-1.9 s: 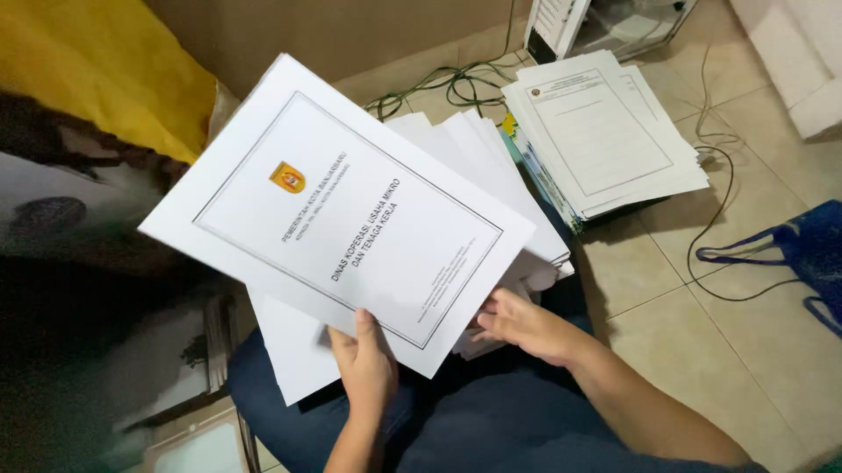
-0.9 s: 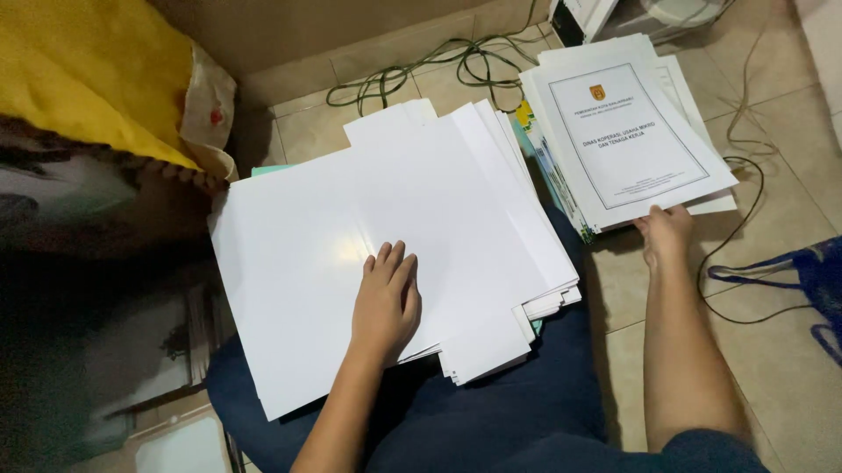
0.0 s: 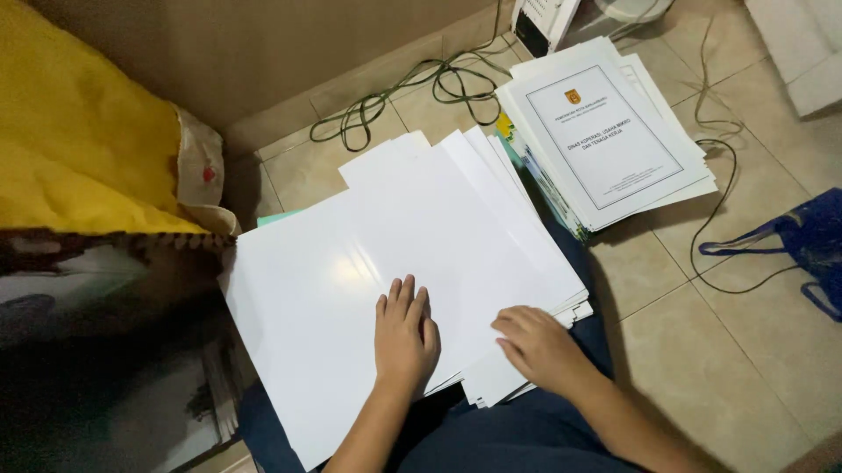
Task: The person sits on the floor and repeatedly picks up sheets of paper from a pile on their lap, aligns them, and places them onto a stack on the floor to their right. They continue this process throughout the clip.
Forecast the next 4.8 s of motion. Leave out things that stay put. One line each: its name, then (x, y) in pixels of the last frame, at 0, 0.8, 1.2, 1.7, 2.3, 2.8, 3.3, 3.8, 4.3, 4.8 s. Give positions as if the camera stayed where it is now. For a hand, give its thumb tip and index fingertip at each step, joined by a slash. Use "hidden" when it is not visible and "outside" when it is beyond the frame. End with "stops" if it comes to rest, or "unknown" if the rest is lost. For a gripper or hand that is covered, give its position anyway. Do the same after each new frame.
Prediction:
left hand: (423, 318)/(422, 290) (418, 319)/(417, 293) (461, 376)/(456, 341) (453, 376)/(457, 352) (459, 382)/(455, 366) (451, 347)/(444, 311) (439, 339)/(419, 299) (430, 335)/(413, 300) (434, 338)/(412, 299) (437, 337)/(412, 299)
right hand: (502, 336)/(499, 320) (478, 365)/(476, 329) (479, 373)/(467, 334) (500, 402)/(475, 352) (497, 338)/(497, 331) (458, 317)/(451, 287) (436, 317)/(431, 275) (429, 323)/(422, 284) (434, 320)/(428, 281) (447, 307)/(445, 267)

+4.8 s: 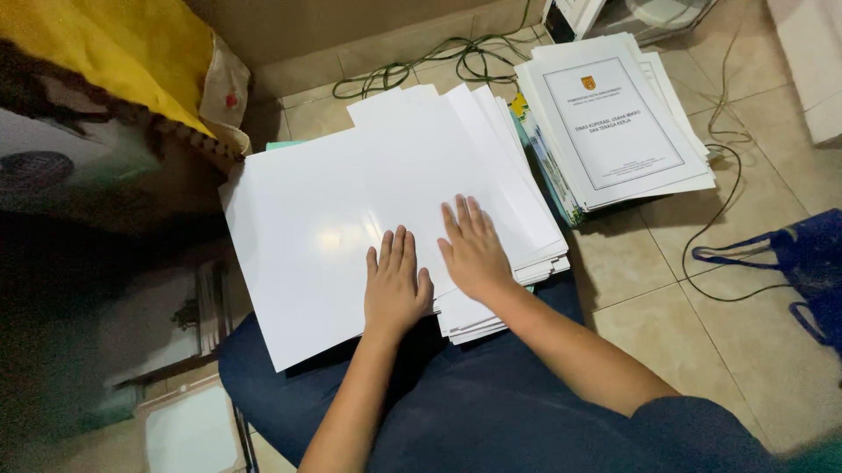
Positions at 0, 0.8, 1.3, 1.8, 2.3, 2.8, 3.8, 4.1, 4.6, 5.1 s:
white printed folder with orange crest: (387, 223) (385, 230) (385, 227) (384, 230) (385, 232) (383, 242) (330, 246) stops
left hand: (424, 273)/(406, 234) (428, 277)/(407, 240) (428, 276)/(408, 237) (426, 276)/(406, 237) (427, 275)/(406, 236) (451, 317)/(442, 275) (425, 294)/(428, 261) (437, 310)/(449, 266) stops
right hand: (438, 246)/(442, 209) (426, 253)/(433, 216) (427, 250)/(436, 212) (422, 251)/(427, 212) (423, 252)/(422, 213) (489, 229)/(490, 196) (440, 268)/(436, 243) (440, 248)/(429, 216) (436, 235)/(440, 198) (429, 213)/(430, 177)

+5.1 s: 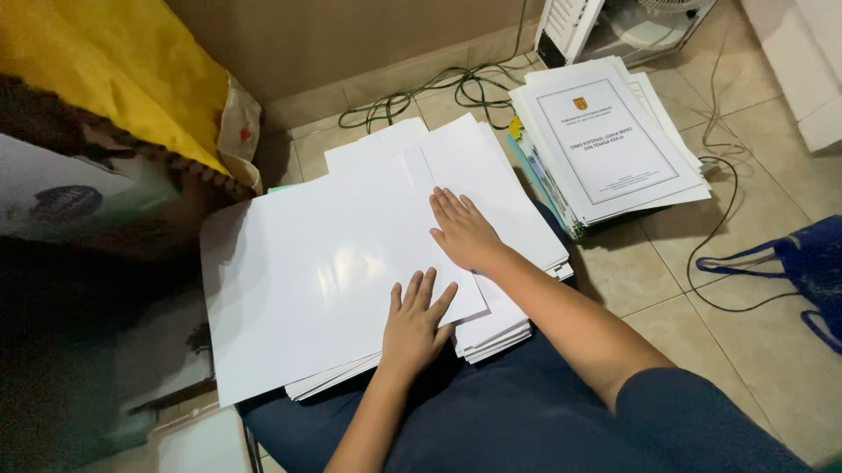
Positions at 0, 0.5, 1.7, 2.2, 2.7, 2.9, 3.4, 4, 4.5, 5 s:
white printed folder with orange crest: (342, 272) (340, 272) (328, 273) (341, 270) (338, 268) (346, 270) (333, 258) (415, 245) stops
left hand: (451, 326)/(455, 284) (452, 326)/(448, 277) (446, 326)/(440, 276) (457, 333)/(451, 282) (452, 323)/(447, 275) (456, 325)/(449, 275) (431, 309)/(451, 268) (325, 275)/(314, 261) (338, 262)/(312, 248) (370, 254)/(333, 233)
right hand: (433, 231)/(434, 196) (430, 224)/(431, 189) (436, 253)/(436, 217) (418, 185)/(424, 154) (428, 220)/(430, 186) (412, 176)/(414, 148) (486, 224)/(473, 206) (512, 217)/(520, 201) (372, 274)/(374, 239) (438, 197)/(454, 163)

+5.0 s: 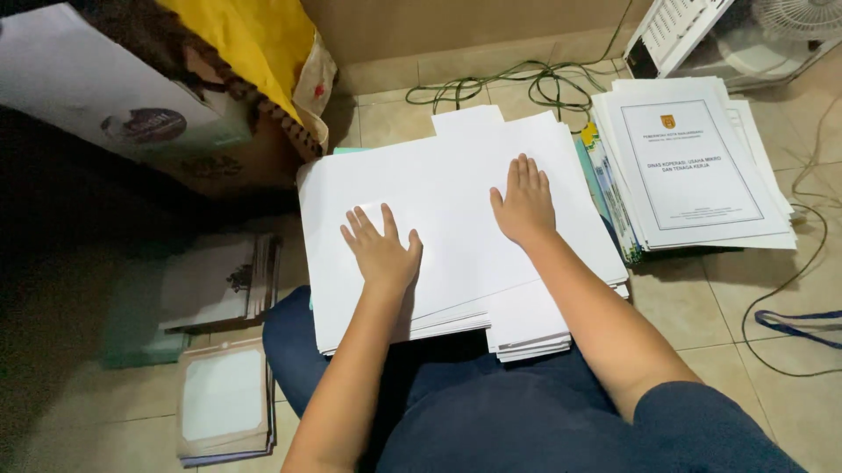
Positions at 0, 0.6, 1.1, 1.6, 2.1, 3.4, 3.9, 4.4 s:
white printed folder with orange crest: (460, 239) (457, 238) (455, 244) (456, 232) (456, 232) (448, 233) (443, 243) (449, 236)
left hand: (415, 234)/(382, 205) (408, 234)/(372, 206) (420, 229)/(398, 201) (422, 215)/(404, 186) (414, 213)/(383, 188) (386, 219)/(359, 196) stops
right hand: (494, 191)/(517, 159) (502, 192)/(519, 158) (444, 215)/(451, 179) (427, 217)/(430, 182) (508, 196)/(523, 166) (410, 216)/(409, 181) (471, 207)/(489, 172) (464, 191)/(480, 160)

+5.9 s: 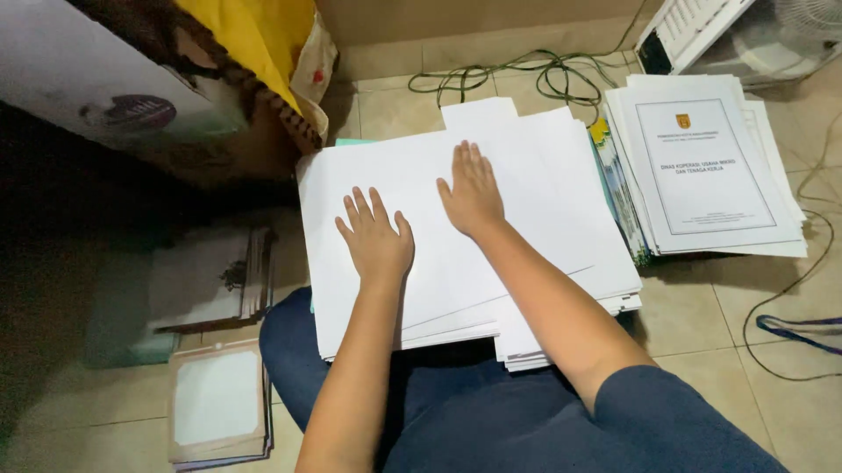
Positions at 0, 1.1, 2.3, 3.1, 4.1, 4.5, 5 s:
white printed folder with orange crest: (463, 236) (461, 235) (431, 183) (710, 151) (705, 172) stops
white unfolded folder sheet with flaps: (395, 160) (395, 160) (395, 160) (395, 160) (469, 226) stops
left hand: (399, 216)/(369, 190) (391, 212)/(376, 188) (438, 332)/(440, 311) (486, 284)/(489, 255) (486, 287)/(488, 256) (485, 286)/(487, 255) (484, 293)/(486, 267)
right hand: (441, 180)/(461, 146) (401, 202)/(420, 164) (559, 299)/(530, 292) (726, 215)/(728, 210) (599, 272)/(611, 256) (559, 311)/(566, 285) (539, 349)/(528, 303)

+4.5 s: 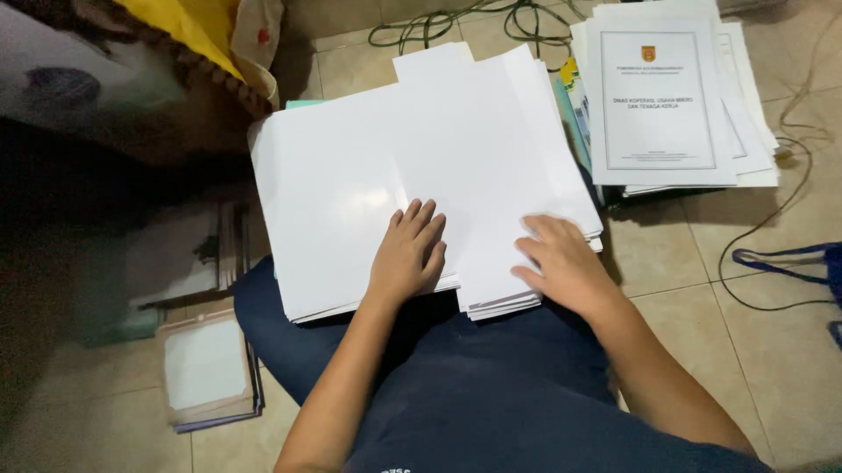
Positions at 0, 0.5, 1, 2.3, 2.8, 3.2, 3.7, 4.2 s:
left hand: (440, 243)/(441, 212) (439, 251)/(439, 224) (440, 250)/(440, 226) (456, 300)/(446, 219) (451, 256)/(447, 221) (450, 260)/(444, 214) (448, 262)/(451, 234) (438, 251)/(446, 236)
right hand: (517, 263)/(523, 237) (497, 303)/(484, 257) (528, 227)/(530, 204) (507, 308)/(491, 249) (495, 237)/(498, 216) (473, 227)/(486, 184) (478, 216)/(496, 176) (460, 222)/(476, 178)

